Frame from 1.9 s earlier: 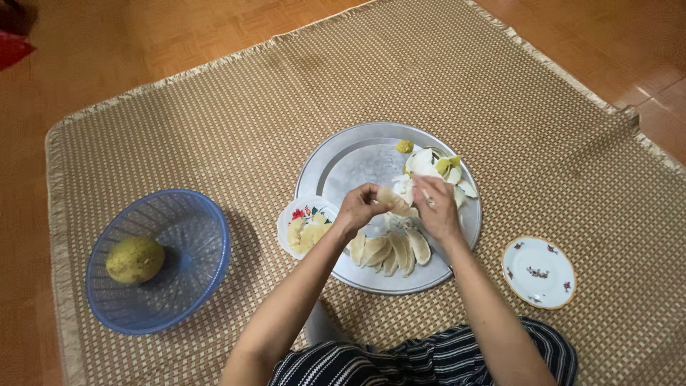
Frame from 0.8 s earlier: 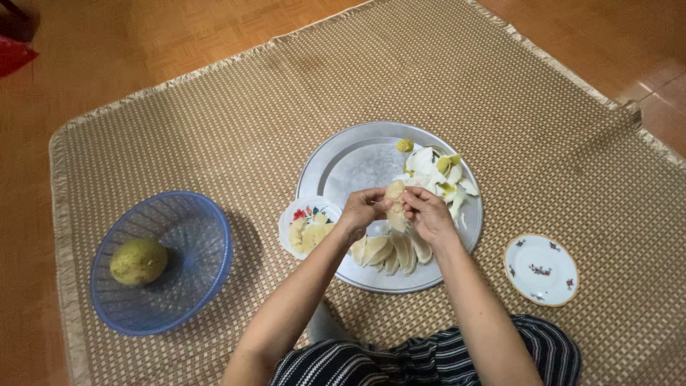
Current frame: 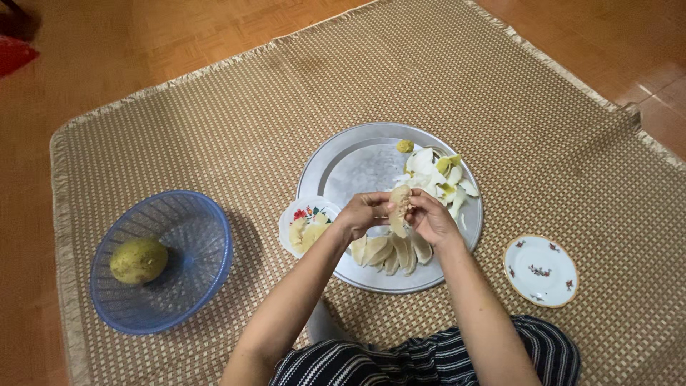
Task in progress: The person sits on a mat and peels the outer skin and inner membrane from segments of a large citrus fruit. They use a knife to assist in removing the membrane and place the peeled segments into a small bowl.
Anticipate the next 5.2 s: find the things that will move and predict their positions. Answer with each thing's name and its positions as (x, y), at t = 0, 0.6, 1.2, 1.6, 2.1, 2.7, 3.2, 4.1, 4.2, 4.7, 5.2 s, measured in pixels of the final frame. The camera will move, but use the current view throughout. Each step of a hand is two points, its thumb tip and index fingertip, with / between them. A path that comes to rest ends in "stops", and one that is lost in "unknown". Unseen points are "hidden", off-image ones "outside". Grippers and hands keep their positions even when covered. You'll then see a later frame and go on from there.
peeled pomelo segment: (399, 210) (391, 206) (394, 210) (393, 209) (393, 209) (394, 212) (393, 202) (378, 191) (379, 194) (394, 208) (401, 210)
left hand: (392, 204)/(398, 199) (388, 200)/(391, 194) (389, 203)/(392, 198) (388, 202)/(390, 196) (387, 204)/(389, 193) (387, 206)/(390, 198) (387, 201)/(387, 189) (374, 192)/(370, 180) (374, 196)/(371, 185) (385, 205)/(389, 191) (392, 204)/(396, 192)
right hand: (413, 197)/(407, 191) (403, 205)/(399, 199) (404, 197)/(402, 196) (398, 211)/(395, 207) (397, 195)/(397, 192) (409, 205)/(406, 202) (392, 223)/(398, 215) (413, 195)/(411, 189) (422, 187)/(414, 185) (401, 198)/(400, 184) (413, 192)/(409, 192)

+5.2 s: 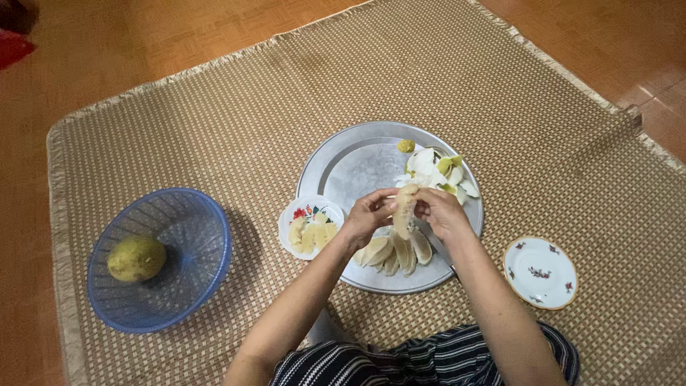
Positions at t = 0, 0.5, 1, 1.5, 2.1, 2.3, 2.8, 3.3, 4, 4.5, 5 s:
peeled pomelo segment: (404, 210) (396, 202) (385, 201) (381, 189) (375, 181) (379, 183) (379, 184) (382, 180) (380, 179) (361, 184) (381, 183)
left hand: (396, 204)/(400, 192) (400, 185)/(398, 176) (377, 181)/(380, 175) (371, 175)/(374, 168) (379, 182)/(389, 196) (383, 185)/(396, 196) (381, 186)/(396, 192) (389, 186)/(390, 195) (384, 179)/(389, 193) (348, 168)/(375, 178) (388, 190)/(384, 172)
right hand: (417, 192)/(412, 193) (407, 184)/(405, 185) (405, 199)/(405, 205) (388, 206)/(397, 205) (398, 205)/(405, 200) (406, 198)/(411, 195) (426, 194)/(428, 187) (399, 192)/(403, 170) (397, 200)/(403, 198) (418, 205)/(423, 205) (425, 202)/(431, 186)

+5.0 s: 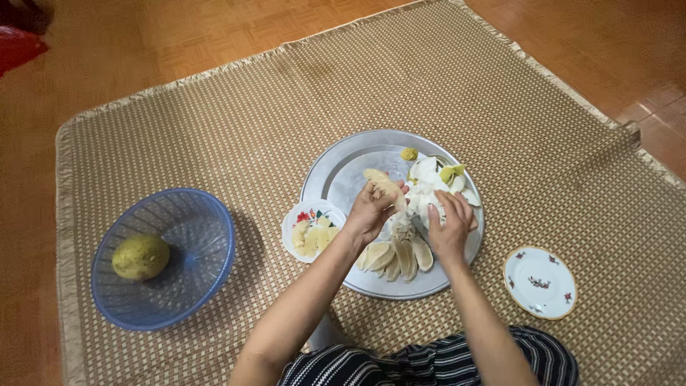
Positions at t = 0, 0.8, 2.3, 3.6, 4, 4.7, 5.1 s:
peeled pomelo segment: (385, 188) (392, 195) (382, 205) (326, 203) stops
left hand: (392, 195)/(388, 177) (407, 215)/(396, 186) (391, 220)/(391, 206) (306, 205)/(309, 195) (320, 224)/(323, 212) (318, 232)/(321, 217) (287, 213)/(292, 209)
right hand: (428, 208)/(435, 192) (418, 213)/(423, 208) (424, 210)/(428, 214) (346, 209)/(345, 203) (342, 215)/(345, 212) (342, 224)/(342, 210) (334, 230)/(335, 209)

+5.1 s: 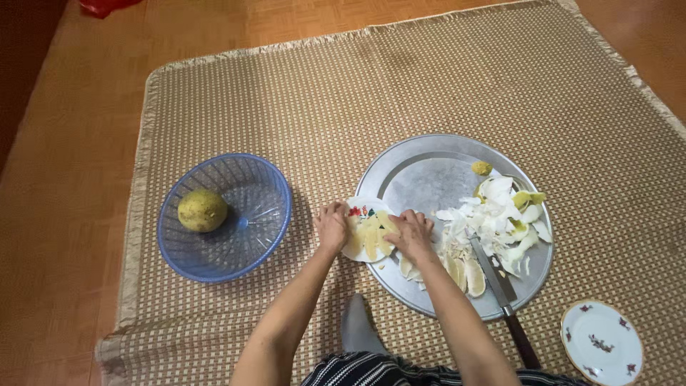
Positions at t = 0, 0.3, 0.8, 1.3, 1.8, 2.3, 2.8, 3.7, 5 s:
peeled pomelo segment: (386, 221) (396, 218) (393, 222) (394, 227) (385, 238) (385, 238) (385, 238) (376, 243) (375, 242)
left hand: (340, 212)/(346, 208) (355, 227)/(356, 209) (395, 262)/(398, 246) (383, 263)/(383, 241) (377, 265)/(346, 216) (370, 253)/(355, 219) (371, 242)/(357, 215) (356, 252)/(346, 228) (362, 214)/(370, 212)
right hand: (386, 241)/(391, 219) (400, 228)/(403, 213) (402, 220)/(402, 216) (402, 225)/(401, 223) (402, 235)/(402, 231) (391, 239)/(397, 234) (390, 241)/(396, 236) (381, 242)/(386, 227) (393, 245)/(400, 228)

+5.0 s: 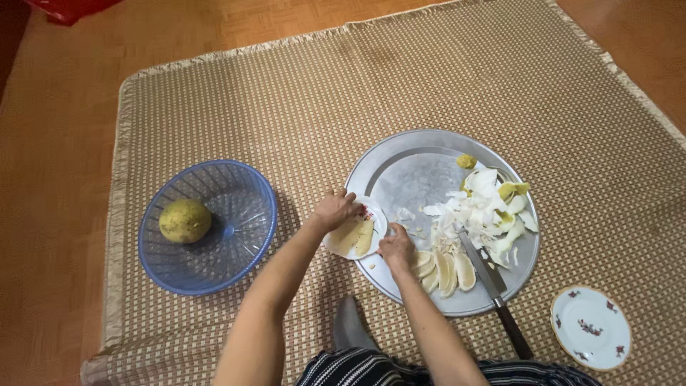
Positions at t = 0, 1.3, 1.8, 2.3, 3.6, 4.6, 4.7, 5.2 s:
pomelo segment with membrane: (464, 271) (467, 269) (451, 261) (436, 252) (425, 225) (423, 219) (425, 219) (431, 224)
knife with dark handle: (495, 296) (495, 296) (495, 296) (495, 296) (470, 294) (470, 299) (471, 299) (463, 293)
left hand: (350, 212)/(358, 210) (419, 270)/(421, 258) (414, 261)/(418, 251) (436, 257)/(437, 249) (424, 230)/(425, 216) (421, 235)/(425, 207) (422, 234)/(428, 207) (428, 232)/(432, 217)
right hand: (383, 242)/(389, 225) (433, 287)/(445, 257) (429, 277)/(436, 270) (443, 252)/(446, 245) (464, 254)/(450, 252) (442, 290)/(456, 243) (442, 292)/(452, 246) (444, 273)/(444, 242)

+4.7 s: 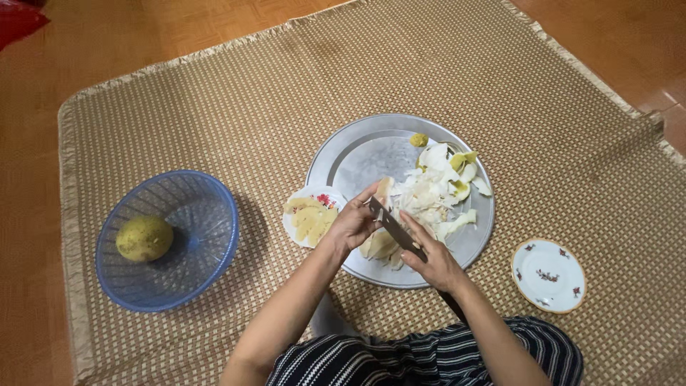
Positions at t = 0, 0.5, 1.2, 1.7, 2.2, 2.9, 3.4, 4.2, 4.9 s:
pomelo segment with membrane: (383, 195) (389, 199) (387, 210) (392, 211) (393, 211) (401, 210) (408, 207) (410, 213) (407, 215)
knife with dark handle: (420, 254) (415, 251) (448, 244) (459, 246) stops
left hand: (381, 209)/(383, 183) (385, 206)/(388, 192) (383, 201)/(394, 196) (388, 203)/(389, 194) (394, 210)/(390, 197) (393, 210)/(391, 196) (404, 216)/(403, 215) (405, 208)/(402, 195) (404, 211)/(400, 197)
right hand: (399, 256)/(405, 213) (401, 239)/(401, 213) (428, 223)/(443, 202) (422, 214)/(425, 203) (403, 212)/(404, 210) (410, 211)/(408, 213) (413, 214)/(414, 212) (418, 213)/(418, 211) (415, 221)/(418, 219)

